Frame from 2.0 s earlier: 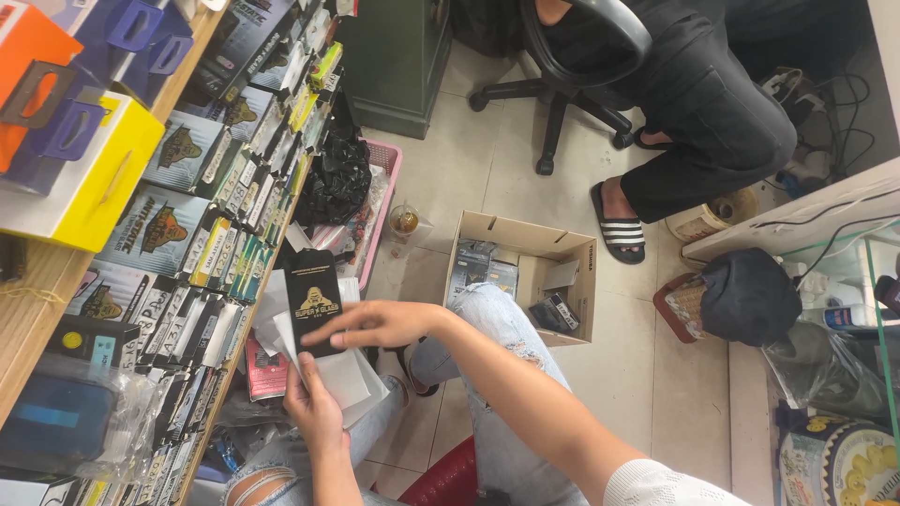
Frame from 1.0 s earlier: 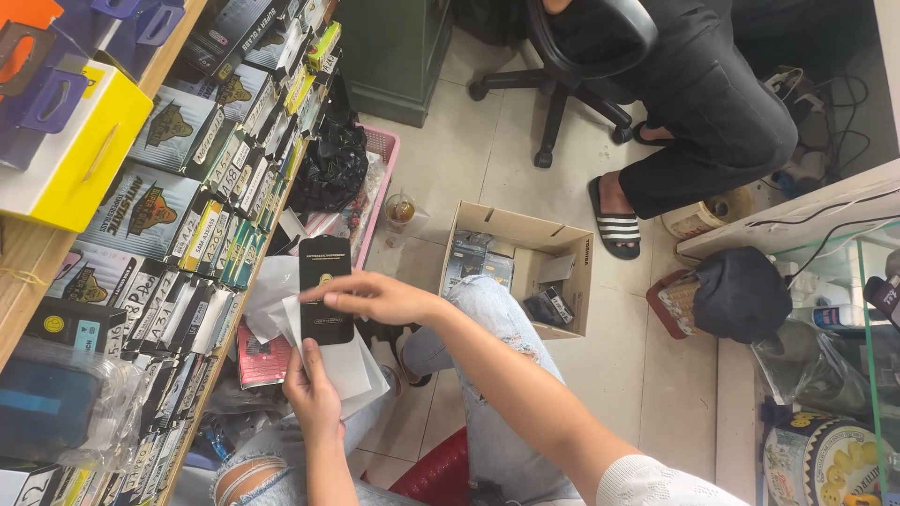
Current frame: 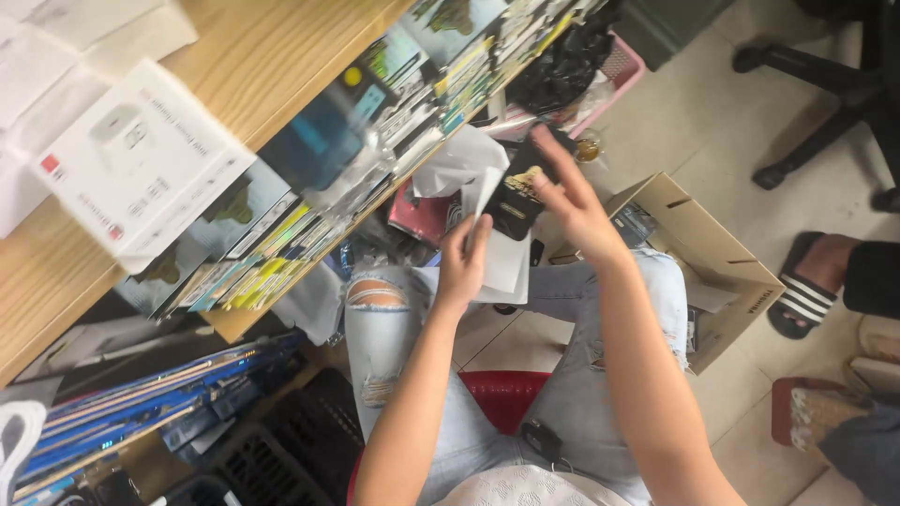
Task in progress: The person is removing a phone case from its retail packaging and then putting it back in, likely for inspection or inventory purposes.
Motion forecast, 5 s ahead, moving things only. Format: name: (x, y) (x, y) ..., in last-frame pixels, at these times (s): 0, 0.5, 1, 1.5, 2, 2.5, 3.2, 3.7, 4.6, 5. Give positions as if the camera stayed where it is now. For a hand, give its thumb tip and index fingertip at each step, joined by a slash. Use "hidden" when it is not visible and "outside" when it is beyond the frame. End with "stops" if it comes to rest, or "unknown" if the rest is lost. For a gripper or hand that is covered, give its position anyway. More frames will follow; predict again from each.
black screen protector with gold logo: (527, 183) (511, 175) (524, 180) (500, 166) (529, 182) (525, 175) (527, 176) (529, 183) (518, 176) (504, 167)
left hand: (487, 220)/(499, 224) (472, 216)/(490, 220) (481, 218)/(497, 228) (464, 213)/(481, 221) (487, 219)/(502, 226) (483, 215)/(499, 233) (485, 214)/(502, 215) (488, 219)/(505, 226) (477, 215)/(492, 231) (466, 213)/(483, 222)
right hand: (535, 179)/(537, 131) (499, 245)/(473, 216) (549, 172)/(562, 121) (509, 241)/(490, 228) (543, 177)/(562, 117) (512, 211)/(490, 192) (505, 233)/(482, 209) (536, 182)/(546, 125) (527, 191)/(530, 137) (503, 246)/(486, 233)

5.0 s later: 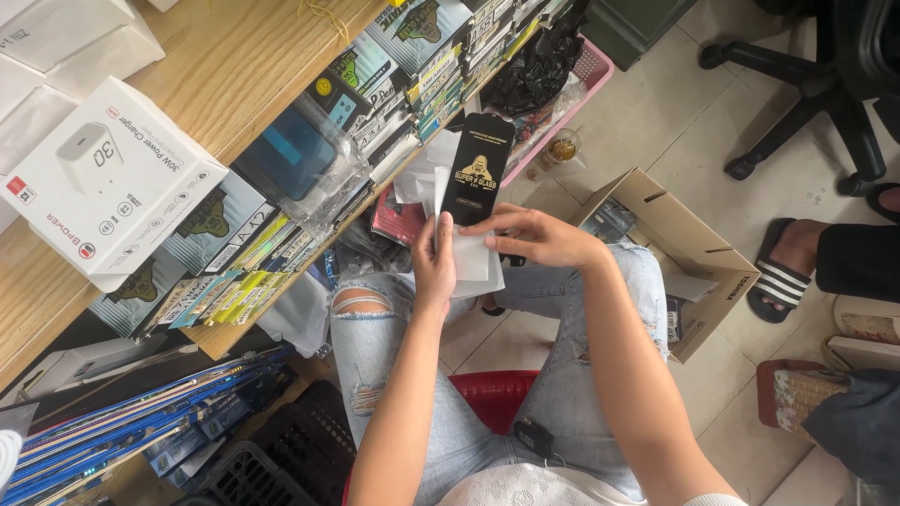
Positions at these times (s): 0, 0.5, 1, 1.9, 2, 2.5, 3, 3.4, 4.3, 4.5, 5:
black screen protector with gold logo: (478, 169) (504, 183) (500, 177) (503, 180) (503, 182) (480, 171) (504, 181) (501, 182) (488, 177) (477, 170) (498, 177)
left hand: (444, 216)/(462, 224) (466, 222)/(480, 232) (460, 220)/(477, 227) (462, 220)/(478, 235) (466, 220)/(481, 234) (448, 216)/(465, 217) (463, 221)/(480, 227) (464, 222)/(479, 226) (451, 222)/(466, 228) (443, 217)/(462, 221) (461, 214)/(478, 225)
right hand: (481, 246)/(465, 235) (516, 179)/(529, 120) (484, 215)/(465, 192) (494, 201)/(477, 173) (505, 183)/(504, 135) (480, 240)/(457, 218) (523, 171)/(532, 119) (485, 225)/(467, 182) (484, 219)/(468, 182) (479, 250)/(454, 227) (519, 177)/(527, 123)

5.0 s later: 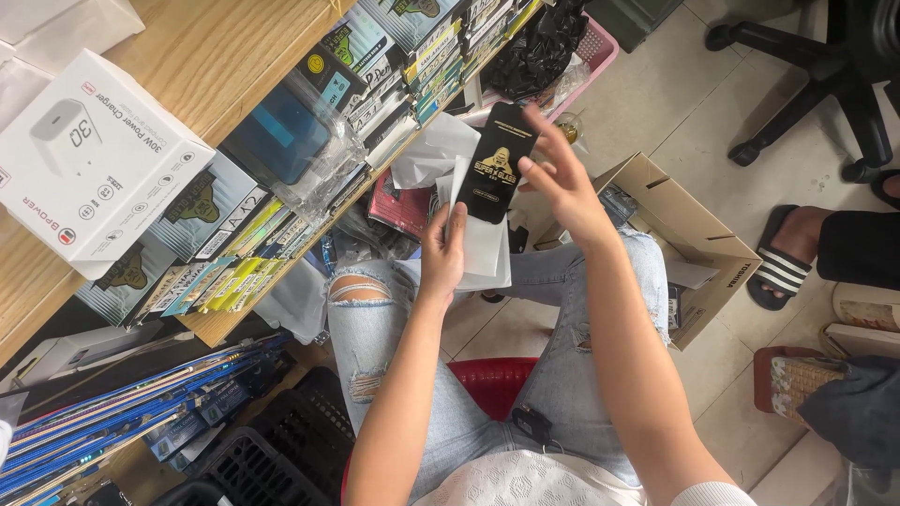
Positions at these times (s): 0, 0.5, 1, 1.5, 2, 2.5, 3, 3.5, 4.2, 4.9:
black screen protector with gold logo: (499, 162) (512, 163) (515, 173) (532, 142) (521, 145) (505, 170) (484, 247) (606, 175) (694, 267) (690, 272)
stack of white translucent sleeves: (480, 236) (488, 236) (483, 237) (480, 243) (481, 243) (482, 249) (477, 241) (469, 226) (506, 228) (506, 226)
left hand: (462, 200)/(478, 211) (485, 211)/(492, 214) (457, 203)/(474, 204) (483, 206)/(488, 209) (478, 207)/(487, 213) (485, 209)/(495, 212) (475, 205)/(487, 208) (441, 203)/(472, 206) (491, 201)/(512, 205) (489, 201)/(513, 203)
right hand: (522, 161)/(530, 105) (519, 157)/(519, 140) (514, 165)/(512, 151) (550, 140)/(552, 129) (536, 144)/(537, 127) (515, 169)/(527, 112) (493, 206)/(485, 196) (648, 158)/(662, 122) (711, 281)/(709, 268) (686, 282)/(703, 279)

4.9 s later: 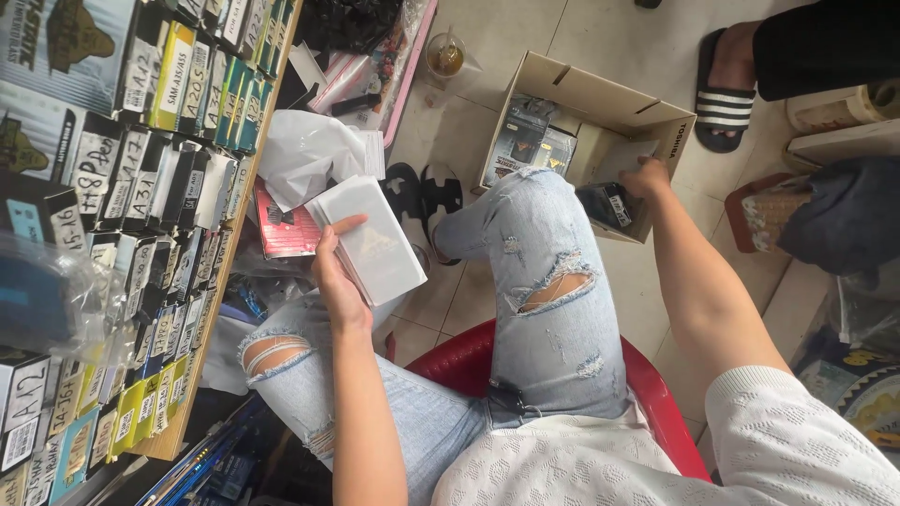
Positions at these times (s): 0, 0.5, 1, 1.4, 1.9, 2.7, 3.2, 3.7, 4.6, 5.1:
stack of white translucent sleeves: (367, 240) (349, 248) (333, 252) (341, 257) (346, 266) (338, 262) (349, 261) (335, 256) (348, 255) (343, 259)
black screen protector with gold logo: hidden hidden hidden hidden hidden (383, 102) (329, 183) (292, 184) (313, 183) (308, 184)
left hand: (330, 226)/(366, 209) (333, 242)/(325, 211) (316, 234)/(290, 205) (331, 237)/(352, 256) (342, 243)/(358, 261) (323, 246)/(350, 261) (328, 241)/(346, 259) (305, 239)/(336, 248) (321, 235)/(348, 247) (314, 241)/(345, 249)
right hand: (624, 172)/(641, 159) (503, 101)/(495, 85) (326, 183)/(311, 167) (314, 186)/(317, 189) (316, 198)/(323, 207) (407, 68)/(406, 96) (328, 156)/(323, 91) (299, 263)/(276, 246) (309, 255)/(281, 246) (317, 220)/(275, 171)

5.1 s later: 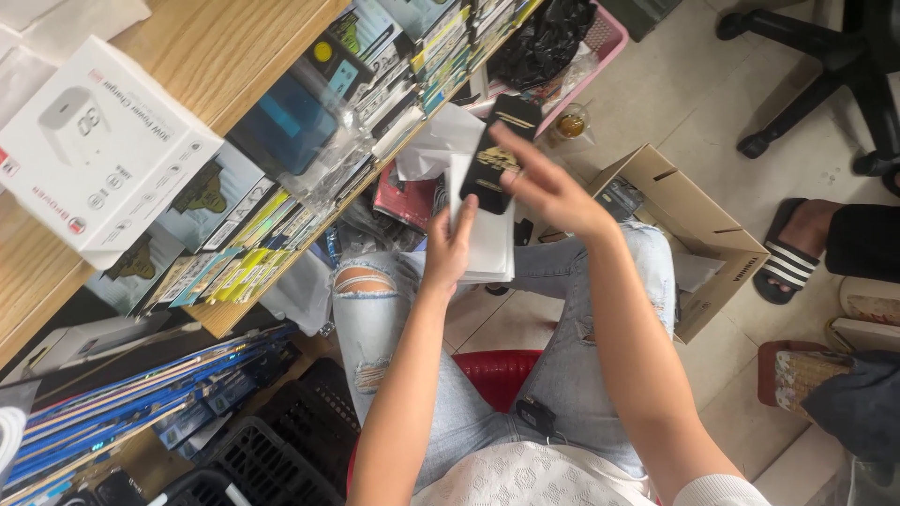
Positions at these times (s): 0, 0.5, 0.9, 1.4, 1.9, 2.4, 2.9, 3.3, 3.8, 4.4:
right hand: (502, 180)/(493, 131) (523, 151)/(516, 109) (501, 179)/(491, 132) (493, 195)/(471, 185) (509, 163)/(509, 108) (500, 179)/(478, 156) (500, 173)/(497, 117) (489, 202)/(466, 186) (505, 172)/(497, 120) (495, 188)/(476, 188)

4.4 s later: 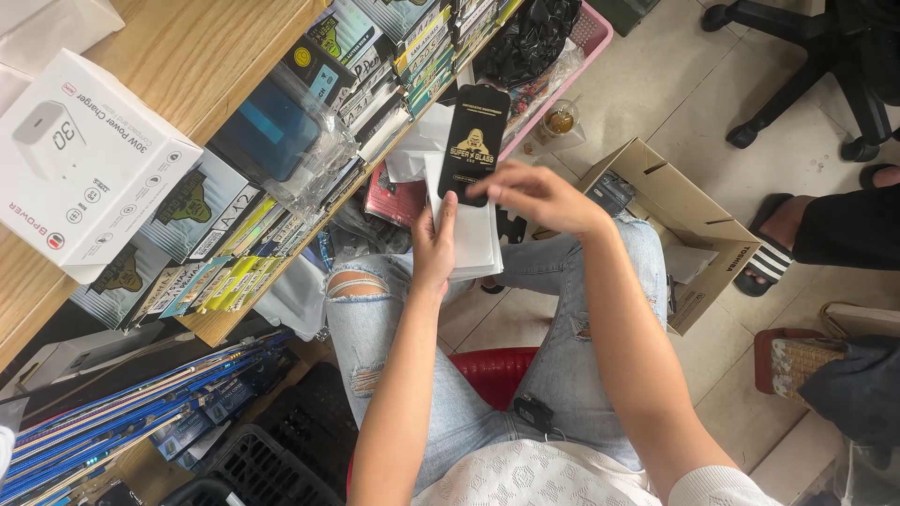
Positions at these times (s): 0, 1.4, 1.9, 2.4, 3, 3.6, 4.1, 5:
stack of white translucent sleeves: (465, 222) (481, 230) (476, 228) (476, 227) (476, 233) (479, 233) (481, 238) (473, 228)
black screen protector with gold logo: (474, 145) (502, 160) (493, 154) (495, 154) (501, 165) (519, 130) (505, 160) (478, 234)
left hand: (451, 195)/(463, 214) (472, 205)/(478, 226) (466, 194)/(475, 217) (474, 198)/(480, 218) (463, 204)/(478, 223) (475, 206)/(486, 213) (483, 204)/(493, 210) (473, 200)/(481, 203)
right hand: (483, 188)/(464, 189) (513, 148)/(520, 96) (489, 176)/(468, 156) (504, 154)/(503, 122) (491, 164)/(491, 150) (526, 135)/(527, 123) (509, 154)/(519, 103) (491, 196)/(481, 185)

